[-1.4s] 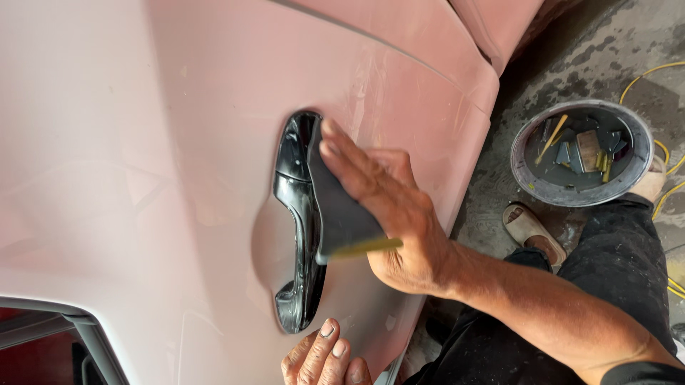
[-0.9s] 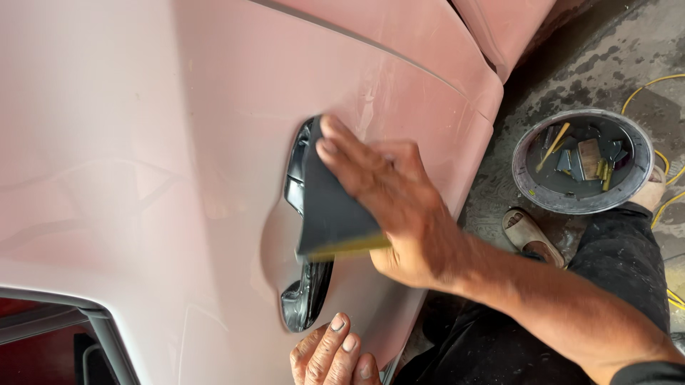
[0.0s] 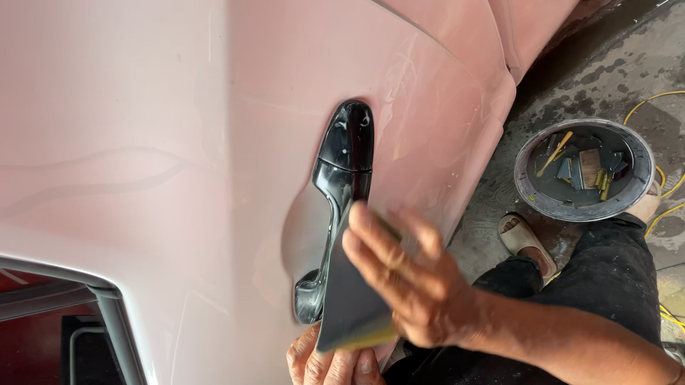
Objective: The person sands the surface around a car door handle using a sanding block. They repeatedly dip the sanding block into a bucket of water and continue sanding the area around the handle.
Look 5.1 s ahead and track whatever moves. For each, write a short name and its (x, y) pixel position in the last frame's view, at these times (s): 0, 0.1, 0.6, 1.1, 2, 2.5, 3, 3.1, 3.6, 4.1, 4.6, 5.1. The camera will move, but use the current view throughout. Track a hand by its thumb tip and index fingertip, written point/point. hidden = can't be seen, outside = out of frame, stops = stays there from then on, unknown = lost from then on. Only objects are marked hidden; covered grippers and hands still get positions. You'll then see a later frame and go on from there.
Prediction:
folded gray and yellow sandpaper: (353, 294) (356, 291) (351, 301) (468, 207) (496, 257) (382, 213) hidden hidden hidden hidden hidden (348, 266)
left hand: (364, 342)/(355, 323) (360, 352)/(349, 334) (361, 352)/(354, 340) (372, 316)/(345, 304) (403, 313)/(362, 290) (445, 296)/(401, 283) (494, 341)/(444, 340) (496, 343)/(447, 342) (484, 355)/(437, 350) (463, 372)/(424, 363) (390, 335)/(352, 333) (366, 291)/(349, 292)
right hand: (378, 263)/(357, 218) (366, 277)/(356, 233) (354, 284)/(349, 225) (435, 200)/(457, 173) (431, 247)/(453, 239) (367, 215)/(345, 206) (353, 268)/(323, 274) (347, 275)/(317, 284) (337, 281)/(307, 291) (330, 276)/(301, 285) (340, 265)/(306, 275) (320, 249)/(302, 272)

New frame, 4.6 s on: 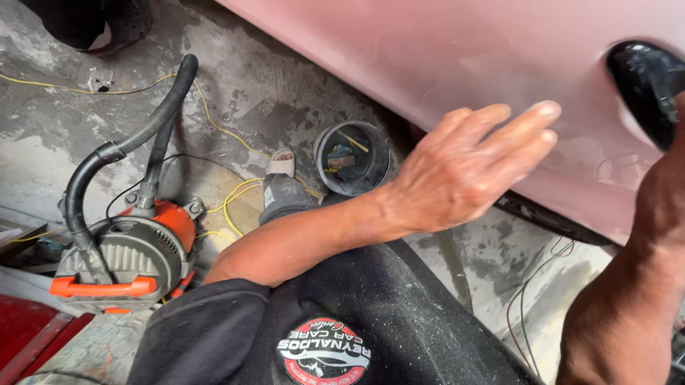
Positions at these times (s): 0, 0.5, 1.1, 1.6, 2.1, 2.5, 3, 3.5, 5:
folded gray and yellow sandpaper: hidden (599, 140) (650, 123) (614, 115) (632, 134) (602, 135) (616, 155) (635, 141) (620, 202)
left hand: (511, 166)/(541, 133) (534, 129)/(550, 114) (448, 161)/(452, 147) (449, 167)/(454, 151) (456, 168)/(463, 150) (473, 161)/(480, 145) (494, 152)/(504, 134) (488, 148)/(497, 129) (537, 84)/(604, 50)
right hand: (604, 129)/(646, 102) (635, 114)/(643, 89) (638, 96)/(654, 71) (619, 98)/(643, 75) (626, 98)/(639, 70) (630, 100)/(631, 77) (653, 115)/(646, 90) (643, 119)/(673, 97) (636, 177)/(648, 147)

